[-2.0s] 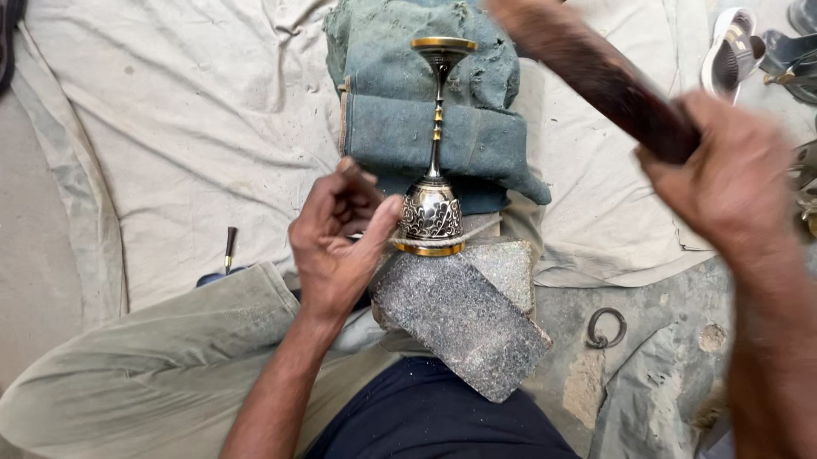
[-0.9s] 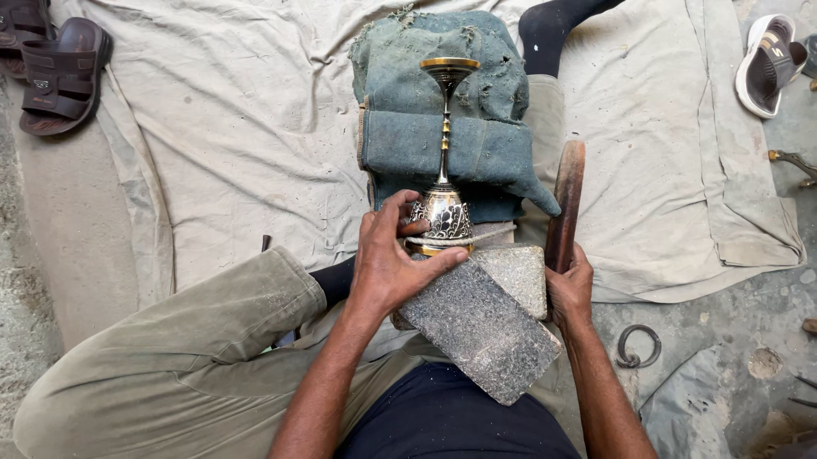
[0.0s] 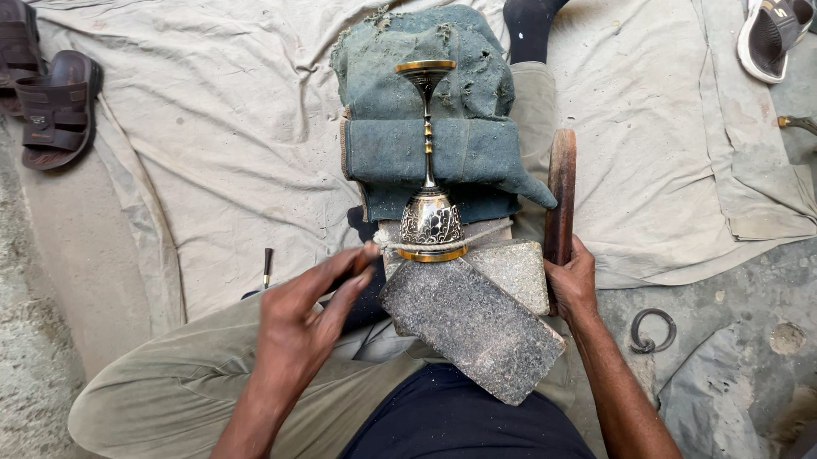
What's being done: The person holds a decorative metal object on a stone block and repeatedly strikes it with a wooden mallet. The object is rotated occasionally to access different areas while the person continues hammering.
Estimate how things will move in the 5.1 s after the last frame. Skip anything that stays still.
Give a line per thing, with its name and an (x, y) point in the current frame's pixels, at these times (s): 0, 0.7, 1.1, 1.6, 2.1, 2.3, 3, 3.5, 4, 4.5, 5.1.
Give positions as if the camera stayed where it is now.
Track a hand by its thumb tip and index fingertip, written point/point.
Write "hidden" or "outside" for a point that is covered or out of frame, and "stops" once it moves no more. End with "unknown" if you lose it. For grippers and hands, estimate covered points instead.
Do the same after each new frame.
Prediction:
wooden mallet stick: (559, 213) (574, 227) (591, 219) (561, 222) (615, 188) (559, 206) (600, 183) (556, 212) (560, 211) (640, 201) (565, 156)
small brown engraving chisel: (355, 264) (478, 199) (468, 195) (470, 195) (473, 197) (471, 196) (473, 195) (473, 196) (472, 199) (445, 169) (423, 181)
left hand: (362, 280)/(362, 244) (473, 229)/(485, 188) (464, 223)/(485, 173) (466, 225)/(483, 179) (467, 222)/(479, 183) (465, 222)/(480, 179) (465, 221)/(479, 176) (467, 222)/(485, 174) (464, 226)/(480, 179) (452, 204)/(452, 153) (439, 207)/(423, 167)
right hand: (526, 244)/(538, 226) (542, 280)/(560, 249) (553, 270)/(572, 243) (549, 270)/(553, 243) (580, 239)/(588, 223) (567, 260)/(570, 246) (573, 242)/(577, 222) (580, 254)/(580, 246) (574, 253)/(571, 244) (575, 242)/(590, 220) (594, 219)/(590, 160)

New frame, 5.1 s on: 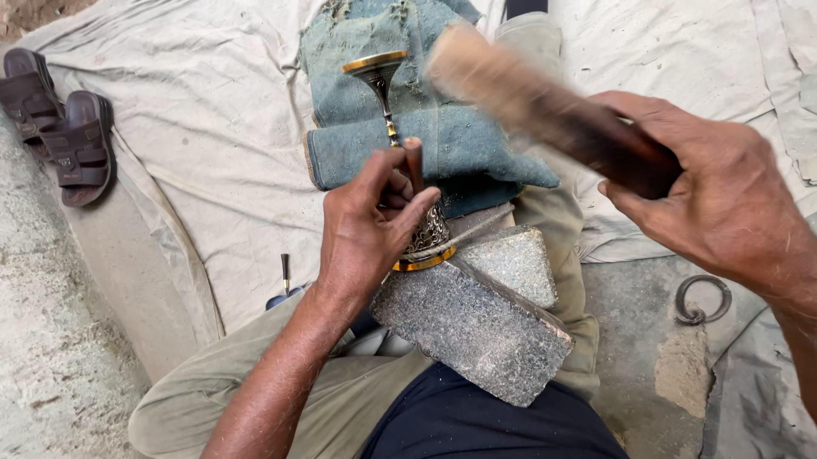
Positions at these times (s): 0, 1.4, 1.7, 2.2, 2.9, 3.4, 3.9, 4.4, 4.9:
wooden mallet stick: (568, 124) (519, 100) (508, 96) (614, 63) (503, 110) (511, 122) (535, 88) (591, 75) (608, 122)
small brown engraving chisel: (415, 173) (424, 166) (424, 166) (426, 165) (425, 165) (426, 169) (419, 170) (435, 165) (423, 161)
left hand: (436, 199)/(412, 160) (440, 191)/(421, 143) (440, 189)/(421, 147) (438, 189)/(420, 145) (438, 190)/(419, 149) (439, 189)/(422, 140) (437, 192)/(412, 151) (450, 195)/(427, 158) (446, 189)/(425, 136)
right hand: (609, 190)/(597, 125) (589, 158)/(572, 72) (580, 155)/(565, 68) (562, 119)/(595, 8) (578, 172)/(546, 123) (605, 162)/(568, 98) (604, 149)/(585, 64) (593, 138)/(585, 61) (624, 191)/(634, 118)

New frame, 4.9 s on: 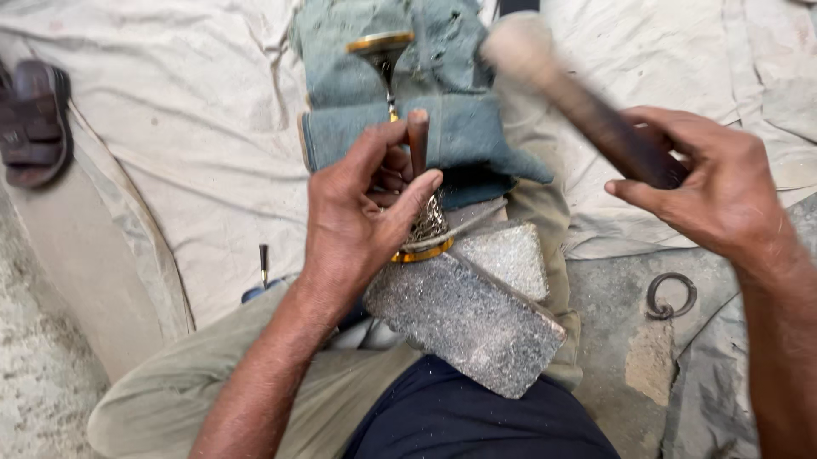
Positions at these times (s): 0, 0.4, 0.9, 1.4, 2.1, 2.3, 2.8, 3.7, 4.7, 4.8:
wooden mallet stick: (597, 121) (605, 216) (606, 221) (603, 209) (626, 190) (580, 195) (602, 187) (584, 193) (597, 200) (590, 211)
small brown engraving chisel: (419, 150) (477, 188) (488, 199) (485, 193) (480, 181) (478, 180) (483, 176) (480, 172) (478, 195) (485, 205)
left hand: (440, 181)/(422, 125) (473, 220)/(487, 169) (496, 209)/(489, 188) (480, 216)/(483, 187) (468, 205)/(476, 171) (468, 204)/(475, 172) (477, 198)/(486, 161) (474, 199)/(485, 156) (476, 224)/(471, 193) (484, 224)/(488, 196)
right hand: (609, 190)/(622, 119) (565, 263)/(581, 232) (563, 260)/(571, 246) (569, 256)/(575, 233) (568, 244)/(577, 215) (566, 247)/(571, 224) (573, 239)/(578, 215) (579, 233)/(582, 211) (566, 251)/(572, 224) (567, 258)/(574, 232)

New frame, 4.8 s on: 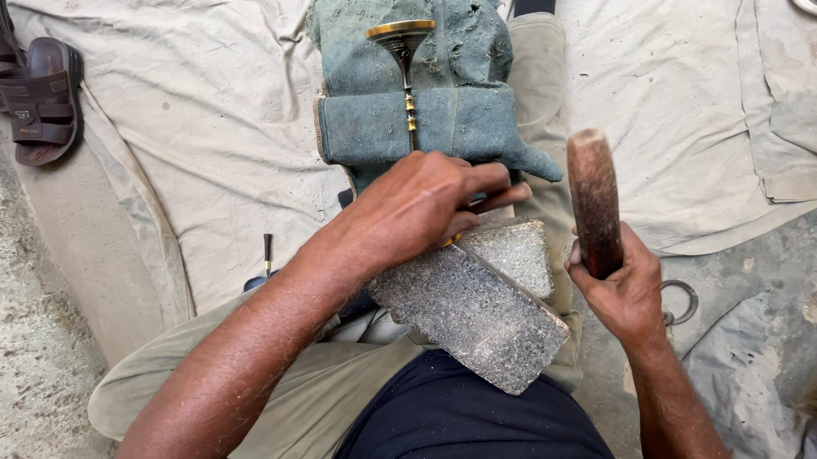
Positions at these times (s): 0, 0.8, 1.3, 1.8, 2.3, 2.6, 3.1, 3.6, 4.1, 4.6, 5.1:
wooden mallet stick: (596, 214) (606, 232) (576, 224) (610, 220) (656, 211) (614, 213) (589, 212) (611, 199) (577, 204) (597, 204) (695, 200)
small brown engraving chisel: (493, 201) (498, 200) (496, 197) (497, 194) (498, 193) (499, 191) (499, 195) (495, 179) (493, 185) (489, 188) (495, 194)
left hand: (491, 221)/(496, 193) (488, 218)/(505, 189) (485, 218)/(510, 180) (486, 214)/(502, 178) (491, 212)/(505, 176) (489, 213)/(505, 174) (493, 212)/(507, 177) (485, 208)/(486, 171) (485, 205)/(486, 179) (480, 217)/(481, 178) (484, 220)/(501, 180)
right hand: (571, 260)/(579, 235) (571, 270)/(583, 248) (571, 270)/(575, 244) (578, 258)/(590, 236) (581, 248)/(597, 229) (586, 249)/(596, 225) (591, 251)/(596, 236) (576, 246)/(588, 228) (575, 248)/(579, 224) (576, 250)/(585, 227) (592, 243)/(603, 218)

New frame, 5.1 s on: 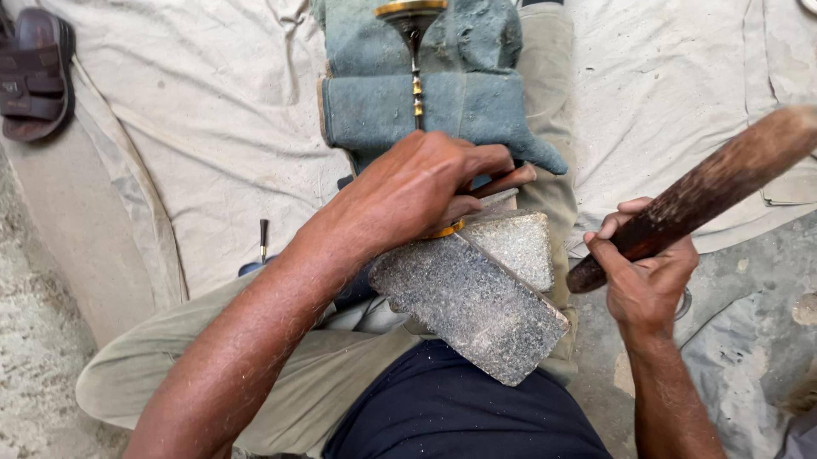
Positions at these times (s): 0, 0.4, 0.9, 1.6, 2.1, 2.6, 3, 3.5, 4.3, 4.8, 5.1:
wooden mallet stick: (696, 198) (653, 226) (676, 206) (739, 193) (753, 182) (743, 157) (660, 169) (761, 161) (646, 143) (625, 153) (743, 64)
small brown engraving chisel: (498, 185) (492, 161) (486, 175) (497, 181) (500, 180) (497, 173) (498, 171) (499, 167) (488, 165) (484, 166) (442, 162)
left hand: (485, 211)/(504, 171) (486, 189)/(512, 141) (477, 209)/(494, 161) (488, 212)/(515, 158) (490, 211)/(512, 157) (492, 207)/(514, 150) (490, 204)/(508, 147) (489, 198)/(505, 136) (484, 195)/(494, 136) (482, 192)/(491, 138) (460, 188)/(440, 136)
right hand: (591, 238)/(603, 213) (579, 245)/(605, 218) (600, 258)/(631, 214) (640, 239)/(652, 214) (645, 234)/(651, 207) (644, 215)/(659, 187) (653, 212)/(657, 195) (665, 190)/(674, 167) (677, 184)/(674, 164) (681, 181)/(673, 153) (652, 169)/(672, 128)

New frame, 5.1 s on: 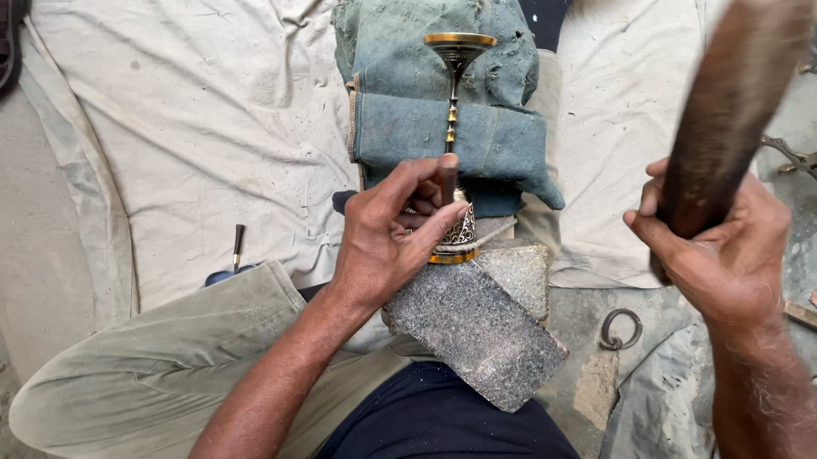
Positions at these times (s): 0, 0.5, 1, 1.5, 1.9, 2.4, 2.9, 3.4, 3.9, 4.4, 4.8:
wooden mallet stick: (717, 134) (758, 79) (732, 150) (657, 163) (598, 190) (674, 153) (719, 126) (639, 104) (615, 115) (602, 166) (743, 123)
small brown engraving chisel: (448, 186) (443, 190) (479, 173) (491, 178) (495, 182) (492, 176) (491, 172) (490, 169) stops
left hand: (462, 214)/(449, 162) (462, 207)/(442, 168) (479, 210)/(489, 149) (485, 212)/(501, 159) (490, 217)/(509, 163) (484, 210)/(499, 159) (484, 203)/(495, 155) (487, 202)/(498, 149) (483, 203)/(496, 145) (478, 200)/(491, 138) (480, 198)/(493, 138)
right hand: (635, 214)/(654, 179) (625, 138)/(639, 99) (661, 181)/(683, 130) (624, 227)/(632, 201) (622, 234)/(625, 212) (627, 219)/(636, 192) (625, 204)/(636, 174) (601, 184)/(603, 157) (617, 193)/(620, 172) (644, 193)/(652, 160) (647, 187)/(663, 162)

